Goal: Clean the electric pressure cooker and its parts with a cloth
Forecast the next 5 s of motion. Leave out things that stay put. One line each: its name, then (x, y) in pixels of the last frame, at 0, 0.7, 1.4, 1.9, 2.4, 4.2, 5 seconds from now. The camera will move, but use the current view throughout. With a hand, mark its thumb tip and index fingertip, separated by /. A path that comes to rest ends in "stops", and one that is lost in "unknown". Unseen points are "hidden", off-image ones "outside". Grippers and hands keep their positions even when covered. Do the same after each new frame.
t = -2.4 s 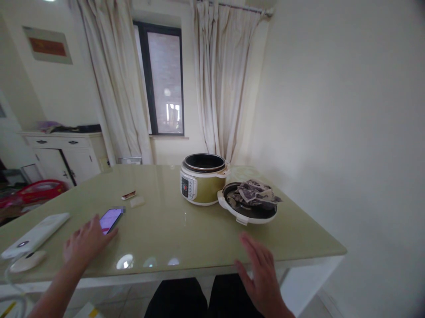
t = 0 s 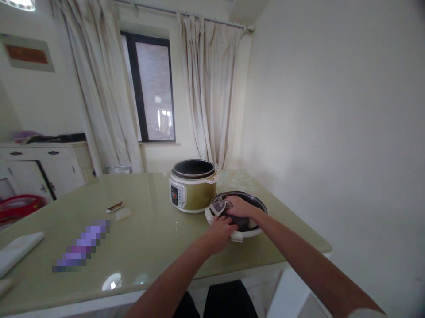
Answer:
grey and beige cloth: hidden (232, 216) (229, 225) (235, 232) (236, 202) hidden (228, 205)
left hand: (229, 235)/(235, 233) (214, 221)/(211, 209) (216, 218)/(210, 209) (216, 221)/(211, 214) (215, 221)/(212, 210) (221, 206)/(222, 199) (214, 211)/(217, 201)

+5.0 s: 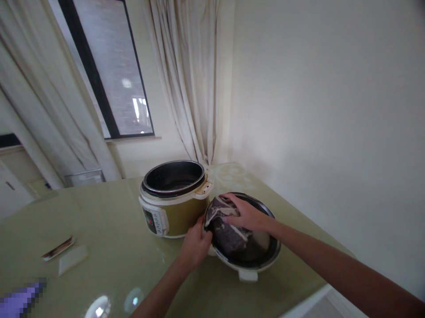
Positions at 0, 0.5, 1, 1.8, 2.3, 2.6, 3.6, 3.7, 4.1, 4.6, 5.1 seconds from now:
grey and beige cloth: (227, 223) (242, 222) (264, 226) (240, 210) (263, 237) (242, 242) (267, 225) (260, 225) (266, 238) (259, 212) (249, 203)
round pressure cooker lid: (242, 232) (242, 232) (242, 231) (243, 230) (244, 231) (241, 231) (247, 223) (246, 223) stops
left hand: (209, 232)/(211, 214) (243, 248)/(238, 219) (265, 246)/(266, 225) (235, 206)/(238, 199) (260, 249)/(262, 235) (229, 247)/(244, 240) (263, 234)/(265, 218) (250, 233)/(255, 218) (258, 254)/(267, 234) (253, 213)/(261, 202) (247, 209)/(249, 196)
right hand: (226, 217)/(221, 197) (264, 212)/(267, 199) unknown

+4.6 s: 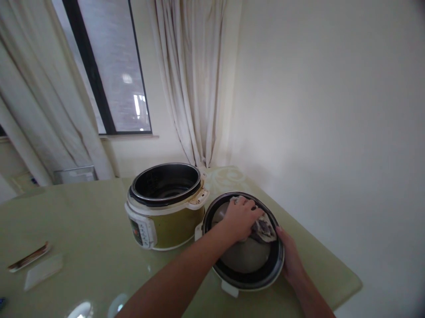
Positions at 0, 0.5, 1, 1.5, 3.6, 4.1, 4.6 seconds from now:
grey and beige cloth: (258, 224) (247, 214) (270, 260) (246, 248) (274, 239) (240, 234) (261, 211)
left hand: (251, 225)/(260, 214) (244, 220)/(247, 206) (259, 275)/(263, 257) (228, 241)/(239, 230) (275, 248)/(272, 231) (237, 230)/(239, 228) (260, 219)/(262, 202)
right hand: (274, 227)/(265, 224) (276, 227)/(266, 224) (282, 228)/(272, 228) (280, 229)/(270, 224) (281, 232)/(272, 231) (277, 228)/(270, 225) (278, 232)/(269, 224)

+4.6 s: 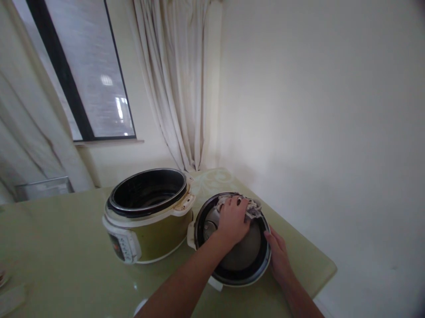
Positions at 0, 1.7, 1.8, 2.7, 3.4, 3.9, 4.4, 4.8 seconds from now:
grey and beige cloth: (247, 210) (180, 261) (180, 260) (198, 246) (195, 248) (191, 244) (152, 267) (125, 253)
round pressure cooker lid: (232, 240) (220, 188) stops
gold inner pot with black interior: (148, 192) (148, 192) (148, 192) (147, 189) (146, 186) (178, 158) (245, 256) (221, 275)
left hand: (246, 218)/(248, 201) (166, 282)/(179, 261) (165, 284)/(179, 261) (197, 268)/(203, 249) (197, 259)/(202, 238) (181, 265)/(191, 234) (149, 267)/(155, 247) (111, 249)/(106, 241)
right hand: (264, 230)/(256, 223) (238, 181)/(234, 183) (238, 181)/(236, 182) (145, 205)/(153, 203) (135, 188)/(153, 188) (203, 143)/(211, 157) (270, 266)/(269, 272) (233, 309)/(237, 304)

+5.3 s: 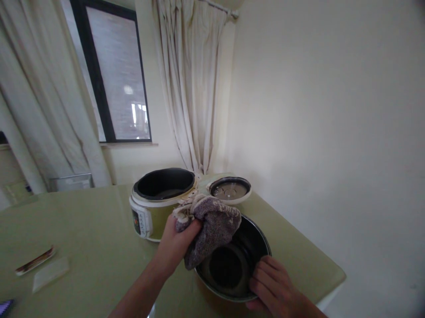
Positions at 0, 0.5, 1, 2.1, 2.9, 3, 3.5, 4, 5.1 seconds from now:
grey and beige cloth: (209, 226) (230, 234) (223, 262) (208, 226) (235, 269) (246, 263) (238, 272) (225, 286) (243, 260)
gold inner pot with black interior: (234, 263) (231, 260) (233, 260) (229, 257) (222, 244) (222, 247) (216, 253) (214, 258) (222, 274)
left hand: (202, 215)/(200, 206) (235, 241)/(227, 203) (217, 307)/(204, 259) (227, 304)/(200, 275) (212, 265)/(204, 233) (217, 269)/(207, 251) (201, 279)/(186, 258) (195, 287)/(188, 277) (223, 316)/(204, 293)
right hand: (246, 303)/(249, 290) (224, 255)/(226, 205) (235, 297)/(212, 256) (214, 249)/(215, 252) (254, 296)/(223, 259) (267, 280)/(235, 254) (260, 296)/(223, 258) (244, 311)/(212, 264) (250, 259)/(235, 251)

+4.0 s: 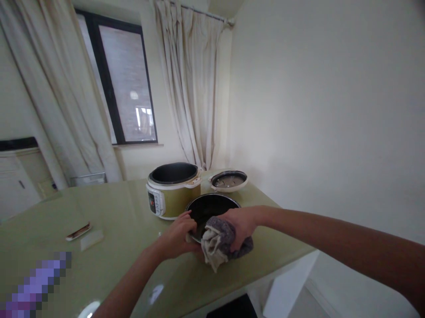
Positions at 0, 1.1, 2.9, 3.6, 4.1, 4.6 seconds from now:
grey and beige cloth: (222, 241) (237, 229) hidden (218, 224) (216, 241) (219, 238)
gold inner pot with black interior: (213, 224) (219, 234) (217, 232) (221, 236) (216, 237) (217, 233)
left hand: (199, 245)/(194, 238) (220, 261)/(206, 249) (228, 251)/(213, 250) (227, 257)/(209, 255) (218, 258)/(200, 253) (223, 257)/(206, 254)
right hand: (235, 254)/(212, 229) (242, 227)/(231, 223) (201, 227)/(198, 228) (220, 226)/(219, 227) (227, 245)/(222, 249) (201, 229)/(200, 227)

